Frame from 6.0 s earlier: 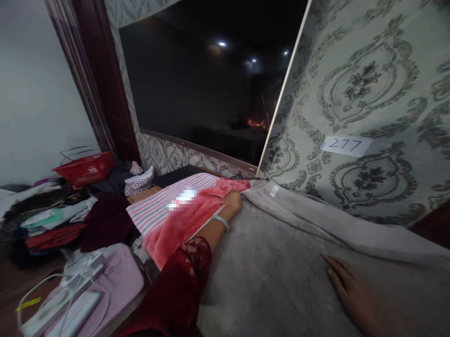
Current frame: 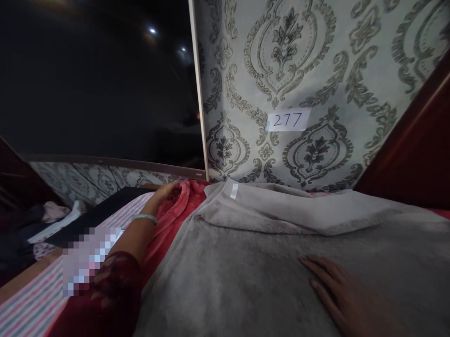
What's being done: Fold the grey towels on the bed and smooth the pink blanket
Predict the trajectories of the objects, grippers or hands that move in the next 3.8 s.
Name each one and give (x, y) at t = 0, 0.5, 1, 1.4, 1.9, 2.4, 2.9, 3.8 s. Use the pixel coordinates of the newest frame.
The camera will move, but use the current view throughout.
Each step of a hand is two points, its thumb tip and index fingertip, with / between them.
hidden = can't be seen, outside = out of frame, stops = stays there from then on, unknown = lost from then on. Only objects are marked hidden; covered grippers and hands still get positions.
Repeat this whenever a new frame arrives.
pink plush blanket: (169, 225) (167, 220) (163, 229) (160, 237) (155, 248) (130, 272) (125, 288) (139, 269)
smartphone with lit screen: (95, 259) (95, 259) (95, 259) (95, 259) (95, 259) (95, 259) (95, 259) (108, 260)
left hand: (184, 185)/(180, 190) (166, 190)/(164, 190) unknown

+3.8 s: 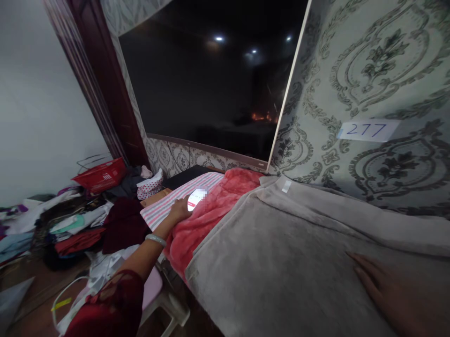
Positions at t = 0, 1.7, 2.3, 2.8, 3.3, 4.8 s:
pink plush blanket: (210, 212) (207, 212) (205, 214) (208, 208) (220, 198) (218, 197)
smartphone with lit screen: (196, 198) (187, 190) stops
left hand: (192, 210)/(189, 196) (187, 222)/(184, 227) (175, 224)/(166, 231) (209, 198)/(201, 203) (219, 181)/(217, 183) unknown
right hand: (354, 267)/(346, 255) (353, 266)/(345, 254) (352, 264)/(345, 252) (352, 264)/(343, 252) (352, 265)/(345, 253) outside

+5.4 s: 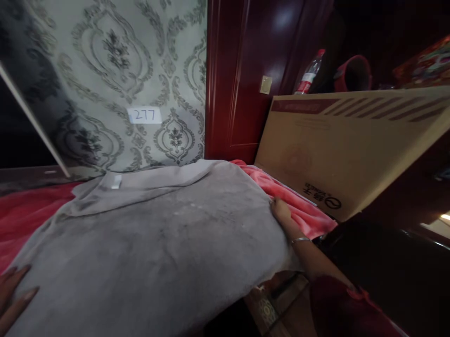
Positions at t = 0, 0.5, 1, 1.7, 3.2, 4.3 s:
grey fleece towel: (165, 234) (181, 237) (173, 223) (167, 218) (162, 220) (179, 241)
right hand: (272, 201)/(272, 202) (240, 195)/(238, 190) (168, 184)/(163, 171) (164, 178)/(161, 172) (121, 210)/(119, 200) (239, 207)/(241, 198)

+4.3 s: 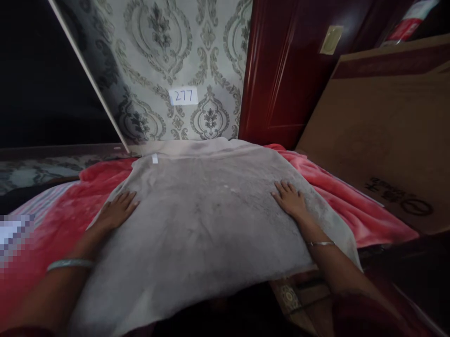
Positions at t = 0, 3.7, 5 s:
grey fleece towel: (211, 215) (215, 205) (204, 197)
left hand: (135, 203)/(134, 193) (118, 188)/(115, 185) unknown
right hand: (273, 192)/(275, 183) (301, 179)/(302, 175) (301, 173)/(299, 174)

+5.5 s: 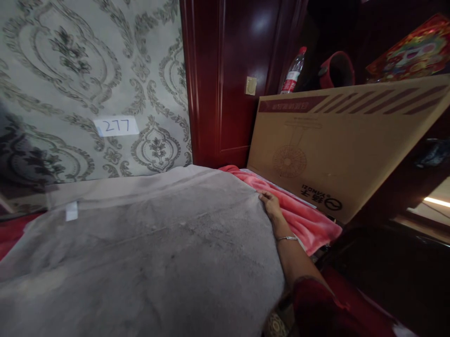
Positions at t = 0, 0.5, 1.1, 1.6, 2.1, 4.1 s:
grey fleece towel: (158, 248) (171, 252) (171, 255) (172, 259) (163, 310) (155, 245)
right hand: (258, 194)/(256, 193) (236, 209)/(235, 200) (235, 210)/(236, 211) (241, 206)/(242, 208) (273, 236)/(273, 233) (260, 131)/(262, 133)

